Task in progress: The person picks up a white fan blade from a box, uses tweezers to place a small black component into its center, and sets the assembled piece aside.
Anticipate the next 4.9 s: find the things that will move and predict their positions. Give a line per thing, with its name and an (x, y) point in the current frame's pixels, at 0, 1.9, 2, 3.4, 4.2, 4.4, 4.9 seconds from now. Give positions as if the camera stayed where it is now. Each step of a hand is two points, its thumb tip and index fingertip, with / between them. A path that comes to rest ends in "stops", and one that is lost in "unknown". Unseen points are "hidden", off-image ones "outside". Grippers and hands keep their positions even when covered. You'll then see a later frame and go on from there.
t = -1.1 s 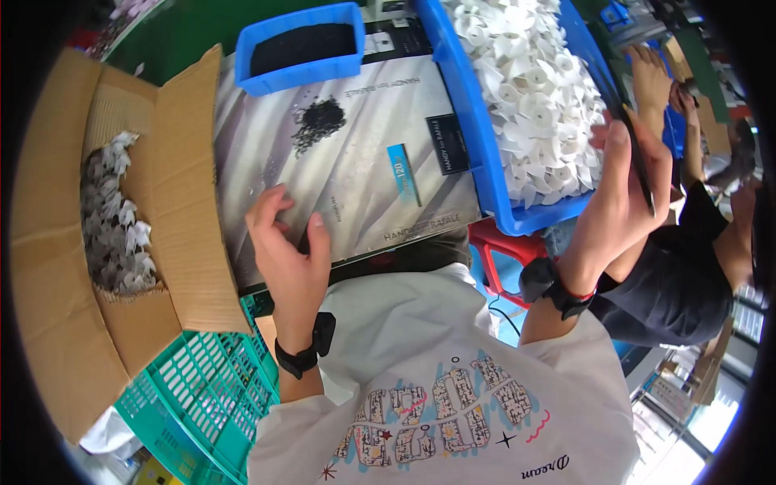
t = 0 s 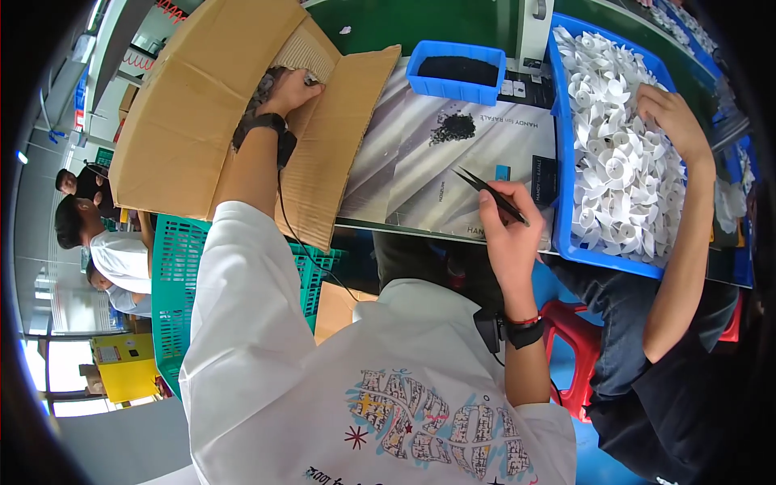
black tweezers: (492, 195) (488, 206) (488, 207) (511, 199) (511, 199) (509, 199) (513, 164)
white plastic fan blade: hidden (328, 98) (329, 96) (463, 160) (463, 160) (463, 160) (464, 174)
white plastic fan blade: hidden hidden hidden (434, 201) (428, 196) (425, 199) (396, 179)
left hand: (320, 88)/(310, 74) (330, 96)/(326, 98) (330, 96)/(327, 98) (442, 158)/(442, 159) (447, 184)/(440, 157) (445, 194)/(439, 162) (459, 210)/(460, 177)
right hand: (482, 196)/(486, 188) (477, 207)/(482, 197) (477, 207)/(482, 197) (501, 203)/(508, 192) (505, 199)/(513, 191) (504, 200)/(511, 191) (503, 163)/(505, 157)

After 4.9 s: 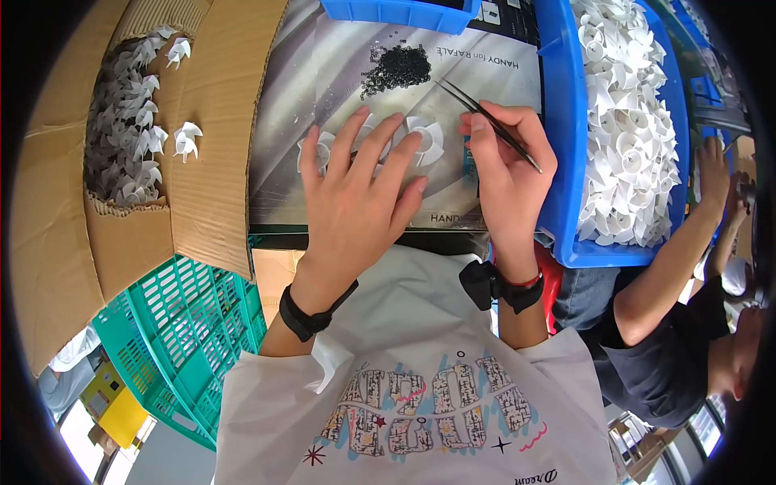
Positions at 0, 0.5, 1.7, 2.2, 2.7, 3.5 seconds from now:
black tweezers: (491, 124) (487, 124) (478, 189) (481, 191) (491, 192) (476, 191)
right hand: (477, 124)/(479, 113) (476, 121)/(473, 114) (469, 191)/(477, 180) (471, 190)/(477, 179) (483, 191)/(492, 183) (468, 193)/(473, 185)

